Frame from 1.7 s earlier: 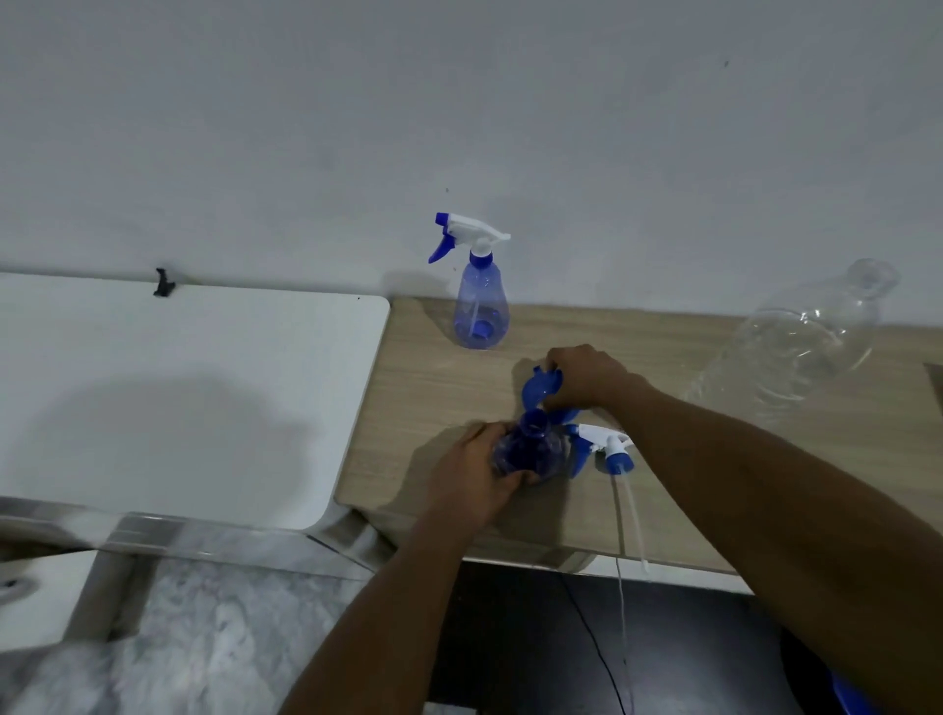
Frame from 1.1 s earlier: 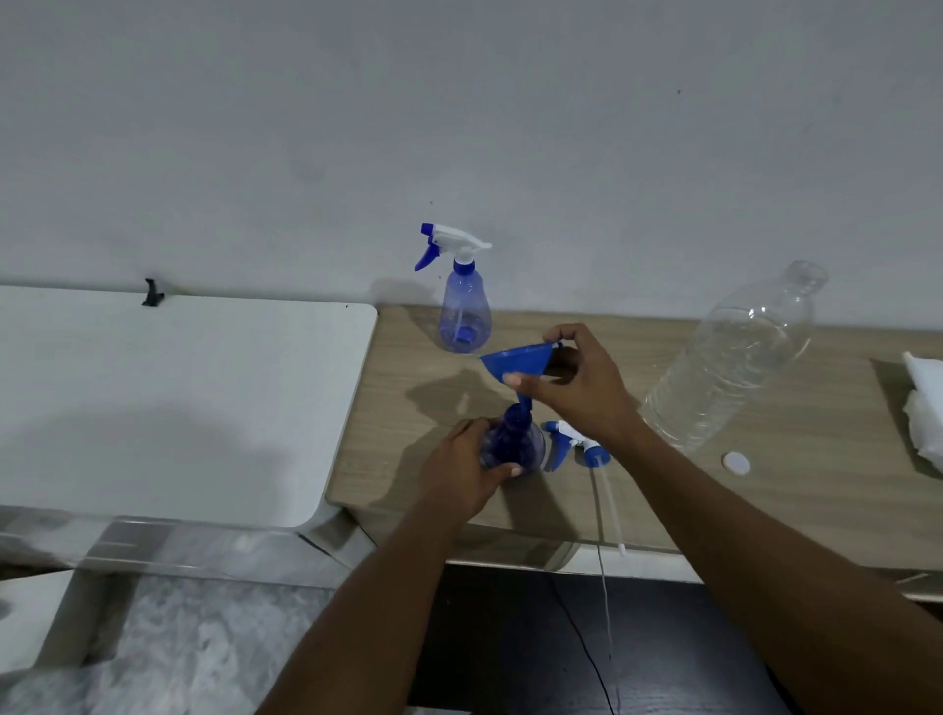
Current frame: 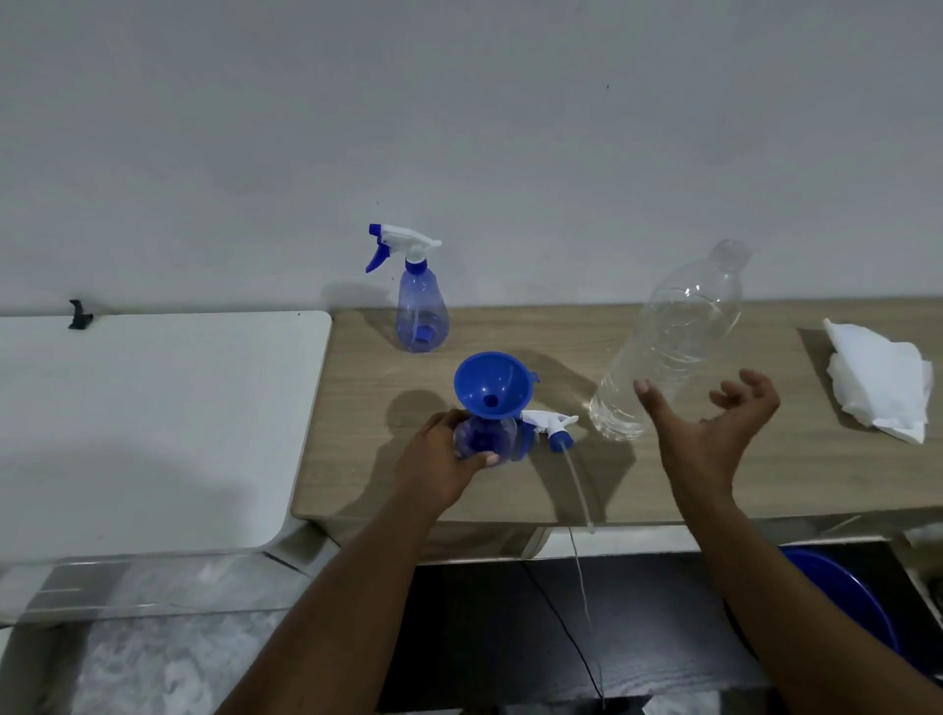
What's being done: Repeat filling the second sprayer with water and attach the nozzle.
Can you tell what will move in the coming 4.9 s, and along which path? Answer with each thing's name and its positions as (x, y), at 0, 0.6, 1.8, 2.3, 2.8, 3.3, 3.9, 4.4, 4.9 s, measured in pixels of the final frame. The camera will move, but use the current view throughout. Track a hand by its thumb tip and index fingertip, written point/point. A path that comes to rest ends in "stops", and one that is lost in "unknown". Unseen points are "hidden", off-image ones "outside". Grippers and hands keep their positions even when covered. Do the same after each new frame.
large clear water bottle: (669, 343) (655, 349) (634, 411) (632, 406) (633, 406) (642, 396) (652, 332) (656, 330) (654, 323)
right hand: (639, 388)/(732, 368) (619, 341)/(667, 294) (593, 422)/(578, 343) (595, 415)/(577, 339) (598, 417)/(579, 342) (602, 406)/(604, 334) (618, 320)/(687, 292) (616, 344)/(688, 310) (622, 377)/(689, 348)

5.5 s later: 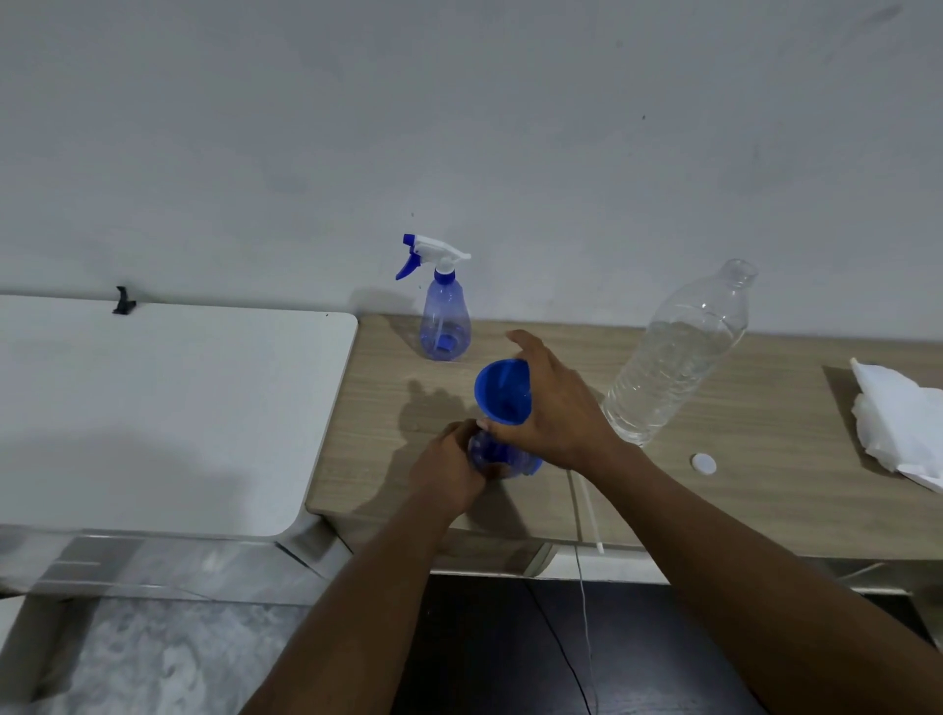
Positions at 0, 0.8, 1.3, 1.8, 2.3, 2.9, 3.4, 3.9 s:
white and blue spray nozzle with tube: (559, 443) (559, 443) (559, 443) (559, 443) (549, 444) (555, 284) (480, 388) (478, 384)
blue funnel: (505, 391) (507, 380) (524, 364) (505, 367) stops
right hand: (481, 426)/(512, 333) (491, 407)/(502, 331) (530, 346)/(542, 358) (503, 379)/(540, 368) (550, 450)/(561, 437) (553, 290)/(564, 268) (482, 402)/(483, 382) (481, 416)/(488, 381)

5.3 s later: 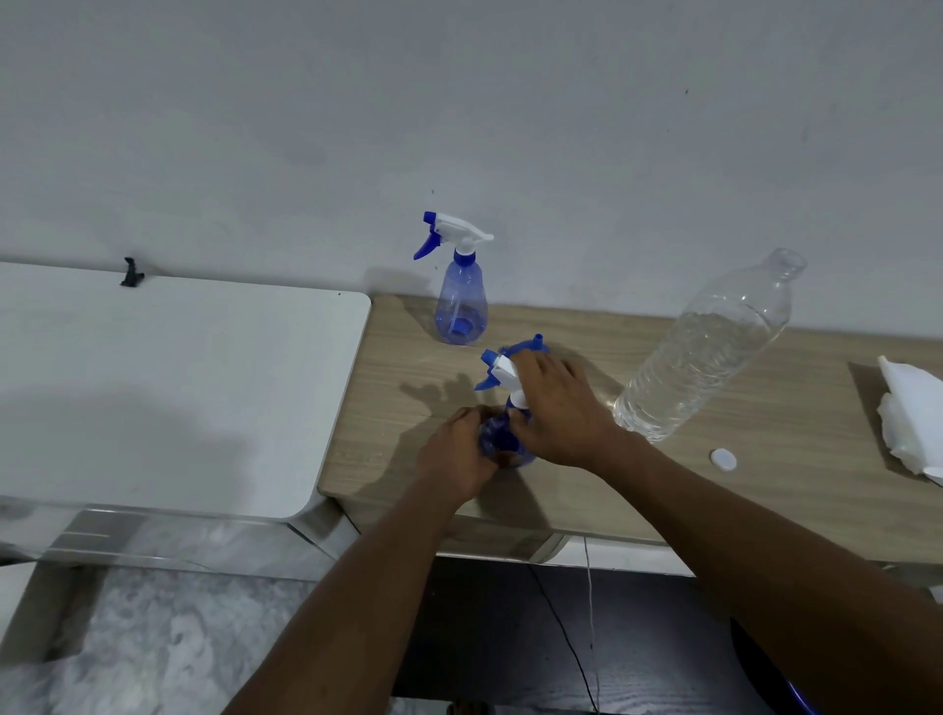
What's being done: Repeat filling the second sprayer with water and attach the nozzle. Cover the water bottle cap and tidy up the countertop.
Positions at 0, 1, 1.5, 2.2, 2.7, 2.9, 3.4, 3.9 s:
round blue spray bottle body: (504, 439) (507, 438) (578, 478) (622, 499) (625, 495) (609, 442) (569, 315) (539, 312)
white and blue spray nozzle with tube: (505, 373) (507, 373) (556, 375) (534, 408) (554, 401) (574, 342) (583, 246) (550, 256)
left hand: (515, 454)/(497, 413) (515, 457)/(499, 415) (572, 489)/(559, 452) (340, 428)/(361, 417) (366, 420)/(385, 413) (382, 404)/(402, 398) (442, 361)/(451, 351) (462, 369)/(467, 356)
right hand: (508, 409)/(511, 369) (502, 407)/(512, 376) (529, 376)/(526, 377) (514, 418)/(518, 427) (532, 408)/(537, 408) (564, 354)/(576, 357) (582, 264)/(592, 254) (557, 268)/(559, 263)

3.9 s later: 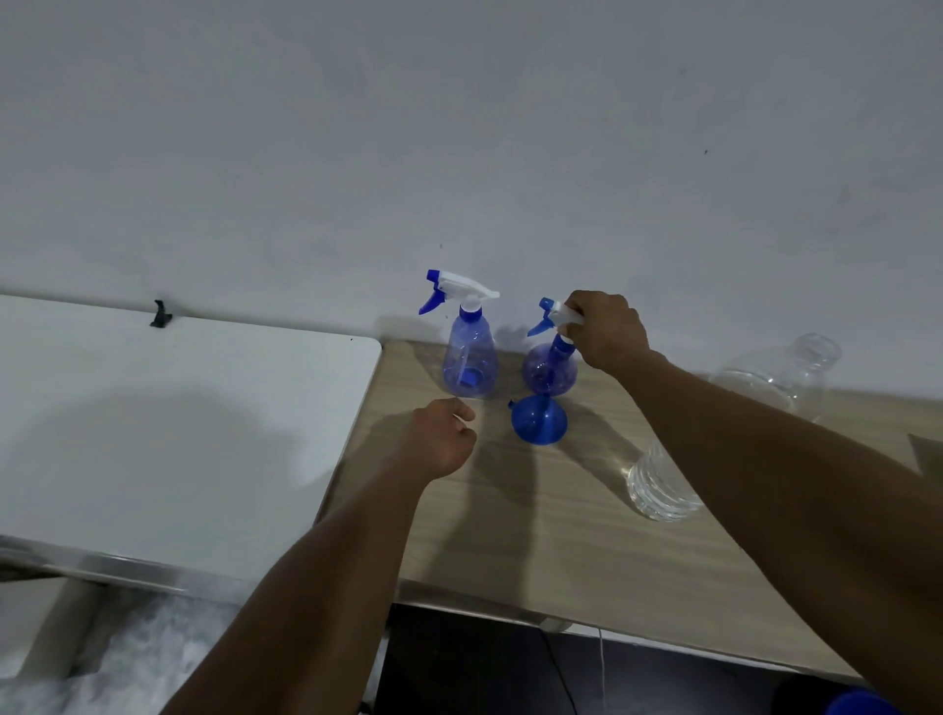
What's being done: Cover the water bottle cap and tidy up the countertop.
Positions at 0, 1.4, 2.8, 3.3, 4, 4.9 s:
blue funnel: (538, 419) (538, 419) (538, 419) (538, 419) (512, 402) (636, 389)
large clear water bottle: (722, 427) (773, 438) (751, 431) (739, 428) (751, 433) (795, 345)
white bottle cap: hidden (754, 545) (833, 343) (822, 355) (811, 351) (863, 256)
left hand: (463, 430)/(469, 416) (762, 514)/(701, 417) (759, 497)/(698, 417) (748, 495)/(693, 423) (577, 433)/(571, 382) (635, 363)/(649, 347)
right hand: (568, 326)/(570, 321) (763, 561)/(739, 526) (790, 335)/(816, 345) (791, 343)/(786, 330) (699, 490)/(752, 427) (749, 371)/(792, 338)

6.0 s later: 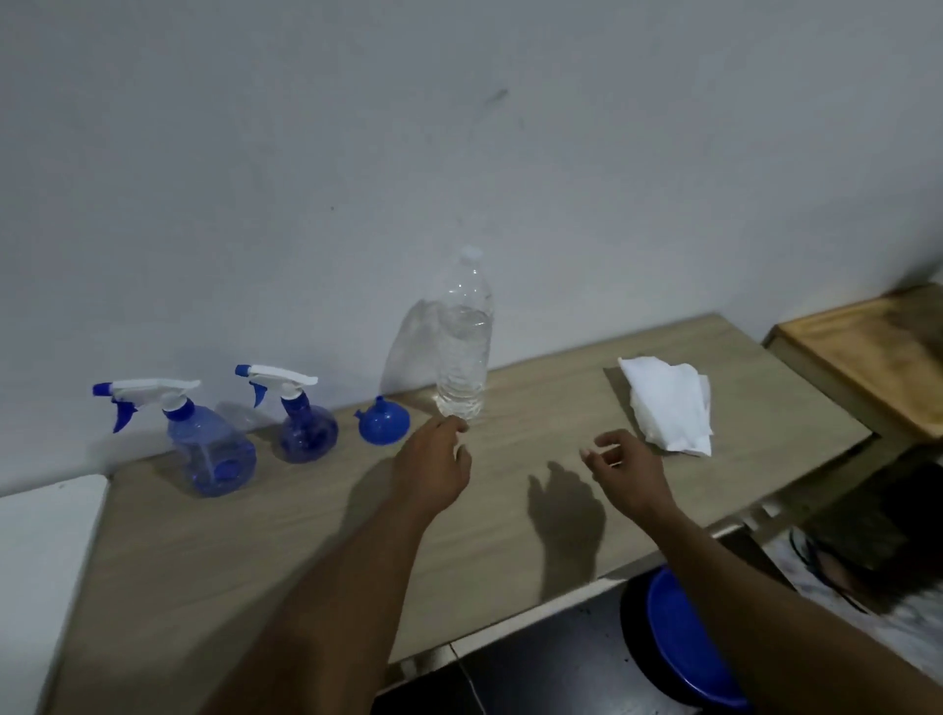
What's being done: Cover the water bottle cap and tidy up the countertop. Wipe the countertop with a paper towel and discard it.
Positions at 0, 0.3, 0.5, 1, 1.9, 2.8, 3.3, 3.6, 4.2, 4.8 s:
stack of white paper towels: (667, 404) (667, 404) (667, 404) (679, 404) (665, 404) (658, 407) (653, 408) (661, 407) (642, 405) (648, 396)
single white paper towel: hidden hidden hidden hidden hidden hidden hidden (655, 390) (586, 418) (438, 497)
left hand: (462, 451)/(464, 429) (579, 447)/(574, 440) (655, 424)/(635, 426) (676, 422)/(662, 428) (644, 413)/(642, 421) (680, 437)/(658, 413) (665, 410)/(655, 411) (628, 394)/(626, 399) (548, 416)/(556, 403) (394, 488)/(401, 472)
right hand: (580, 449)/(594, 447) (723, 464)/(730, 467) (749, 440)/(752, 441) (725, 418)/(721, 420) (726, 414)/(715, 408) (701, 414)/(697, 400) (704, 409)/(694, 403) (697, 413)/(698, 407) (674, 404)/(671, 396) (494, 482)/(473, 468)

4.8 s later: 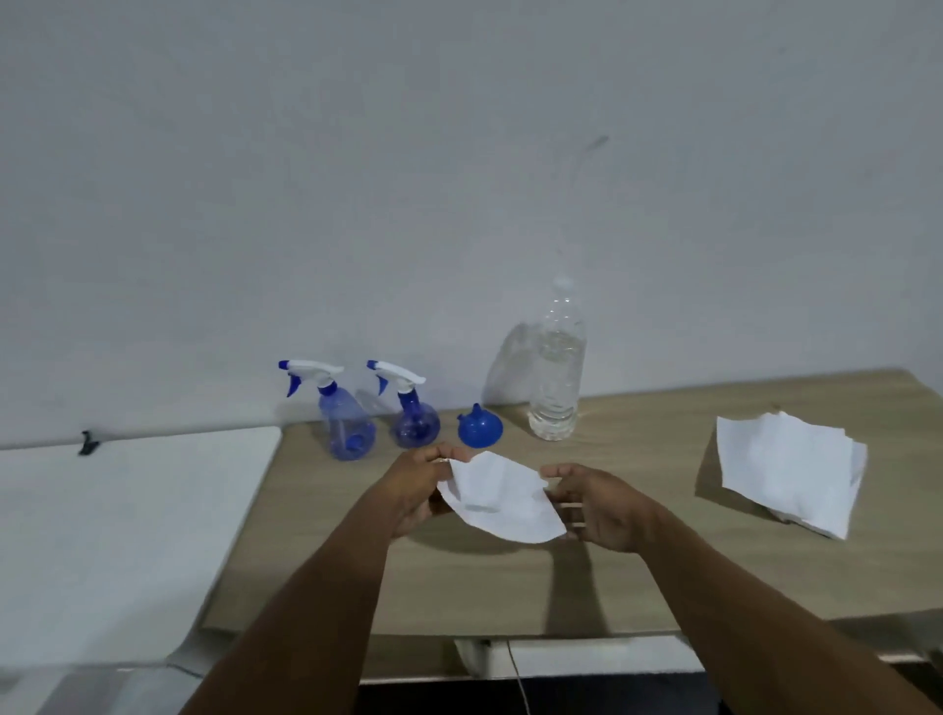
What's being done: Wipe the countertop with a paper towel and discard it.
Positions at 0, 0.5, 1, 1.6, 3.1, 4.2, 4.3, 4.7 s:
single white paper towel: (501, 497) (382, 530) (376, 561) (328, 449) (367, 492) (433, 482) (432, 479) (478, 460)
left hand: (463, 478)/(470, 466) (339, 500)/(349, 511) (328, 561)/(335, 545) (283, 484)/(287, 469) (272, 547)/(282, 510) (334, 585)/(339, 544) (332, 595)/(336, 554) (330, 594)/(337, 555)
right hand: (556, 496)/(540, 479) (445, 511)/(429, 514) (421, 554)/(422, 548) (366, 467)/(359, 455) (320, 501)/(335, 468) (383, 522)/(384, 485) (377, 514)/(387, 476) (461, 500)/(476, 467)

